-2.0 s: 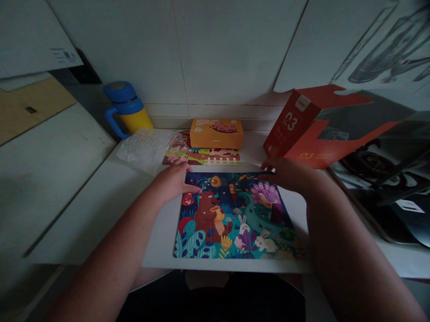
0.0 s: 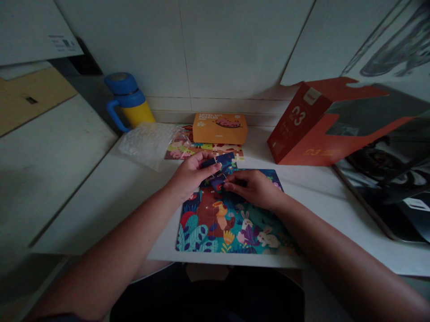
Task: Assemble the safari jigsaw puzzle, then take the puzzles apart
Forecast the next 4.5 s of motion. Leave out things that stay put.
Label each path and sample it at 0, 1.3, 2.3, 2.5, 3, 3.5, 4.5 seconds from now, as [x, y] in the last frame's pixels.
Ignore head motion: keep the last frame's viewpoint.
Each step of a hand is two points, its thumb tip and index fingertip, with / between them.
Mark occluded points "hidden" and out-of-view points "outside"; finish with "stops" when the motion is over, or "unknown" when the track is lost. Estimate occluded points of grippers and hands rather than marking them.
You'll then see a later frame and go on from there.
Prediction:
stack of loose puzzle pieces: [220, 165] [228, 172] [225, 183] [225, 190] [225, 180] stops
left hand: [222, 166]/[215, 160] [223, 173]/[228, 162] [208, 183]/[205, 179] [211, 181]/[206, 180] [217, 183]/[222, 178] [206, 212]/[205, 191] [215, 207]/[213, 198]
right hand: [225, 187]/[226, 189] [231, 174]/[233, 169] [228, 185]/[232, 182] [228, 194]/[231, 189] [228, 184]/[229, 176] [227, 185]/[230, 186] [226, 185]/[230, 185]

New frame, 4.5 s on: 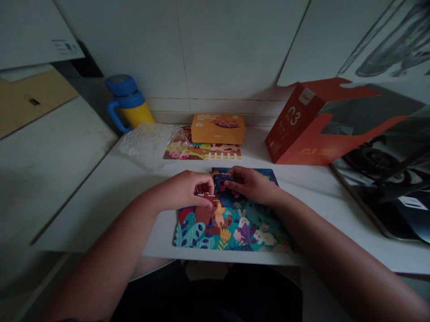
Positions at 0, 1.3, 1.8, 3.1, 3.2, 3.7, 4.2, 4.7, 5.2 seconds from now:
stack of loose puzzle pieces: [224, 180] [225, 187] [229, 180] [226, 190] [225, 191] [226, 181] stops
left hand: [212, 205]/[210, 197] [209, 225]/[210, 196] [219, 212]/[214, 205] [204, 194]/[203, 190] [209, 190]/[208, 187] [204, 191]/[206, 174] [187, 210]/[191, 196] [192, 206]/[193, 193] [192, 205]/[193, 192]
right hand: [223, 184]/[227, 184] [224, 190]/[224, 188] [230, 181]/[227, 182] [229, 196]/[226, 190] [228, 199]/[225, 188] [228, 184]/[227, 179] [227, 185]/[226, 180] [227, 189]/[224, 184] [227, 190]/[224, 185]

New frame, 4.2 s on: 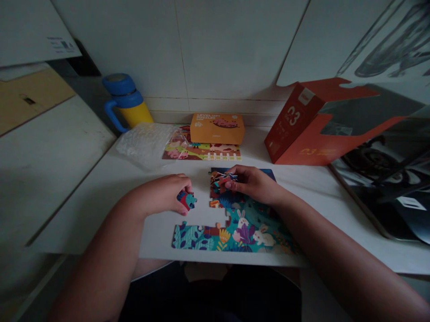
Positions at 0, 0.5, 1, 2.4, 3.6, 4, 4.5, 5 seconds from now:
left hand: [186, 211]/[190, 196] [191, 206]/[192, 193] [191, 206]/[192, 193] [192, 206]/[192, 191] [217, 199]/[215, 192] [217, 191]/[213, 184] [219, 185]/[215, 163] [209, 203]/[203, 197]
right hand: [226, 185]/[225, 180] [226, 190]/[223, 184] [226, 191]/[223, 185] [225, 192]/[222, 185] [226, 192]/[221, 179] [231, 175]/[228, 174] [229, 174]/[219, 174] [225, 180]/[222, 175]

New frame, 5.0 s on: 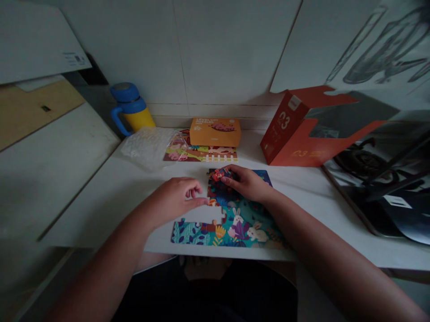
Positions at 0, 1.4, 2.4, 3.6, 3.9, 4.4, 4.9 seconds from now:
stack of loose puzzle pieces: [220, 176] [220, 178] [220, 186] [221, 183] [232, 170] [227, 171] [228, 173]
left hand: [206, 201]/[201, 196] [214, 226]/[204, 230] [210, 196]/[211, 172] [204, 209]/[203, 206] [222, 179]/[221, 178] [222, 180]/[222, 168] [221, 181]/[221, 173]
right hand: [221, 179]/[219, 176] [222, 182]/[219, 178] [224, 194]/[218, 182] [223, 191]/[222, 181] [232, 174]/[233, 167] [233, 171]/[225, 165] [229, 181]/[226, 169]

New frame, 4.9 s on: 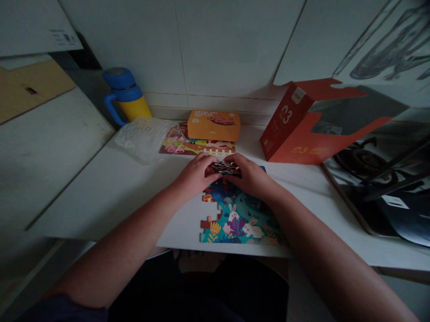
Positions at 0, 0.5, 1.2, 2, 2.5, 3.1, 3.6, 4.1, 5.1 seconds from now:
stack of loose puzzle pieces: [224, 167] [225, 168] [228, 166] [230, 166] [230, 167] [230, 167] [230, 168] [231, 168] [238, 158]
left hand: [217, 175]/[217, 167] [218, 177]/[224, 167] [212, 247]/[214, 230] [210, 234]/[214, 217] [208, 231]/[210, 216] [210, 230]/[217, 221] [217, 220]/[223, 215] [220, 206]/[223, 204] [199, 153]/[194, 156]
right hand: [225, 176]/[223, 164] [222, 176]/[219, 166] [224, 175]/[227, 169] [226, 173]/[228, 167] [226, 174]/[229, 169] [225, 175]/[229, 169] [226, 175]/[229, 169] [225, 174]/[227, 167] [236, 153]/[234, 158]

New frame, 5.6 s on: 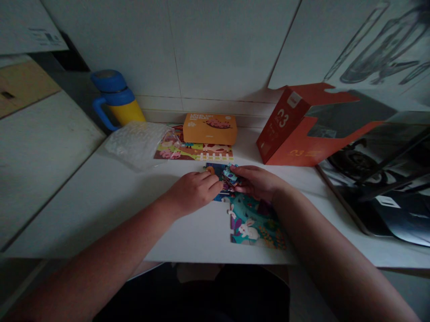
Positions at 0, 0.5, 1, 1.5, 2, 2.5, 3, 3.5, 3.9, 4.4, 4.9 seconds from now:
stack of loose puzzle pieces: [231, 178] [231, 180] [239, 163] [225, 174] [226, 174] [212, 191] [224, 173] [234, 167] [240, 164] stops
left hand: [217, 188]/[217, 188] [220, 191]/[222, 192] [203, 172]/[213, 171] [202, 171]/[214, 166] [203, 154]/[203, 161] unknown
right hand: [230, 169]/[230, 173] [224, 172]/[224, 176] [241, 155]/[237, 163] [228, 166]/[222, 170] [229, 172]/[224, 170] [211, 211]/[203, 180] [217, 182]/[223, 168] [224, 174]/[231, 164] [230, 169]/[239, 163] stops

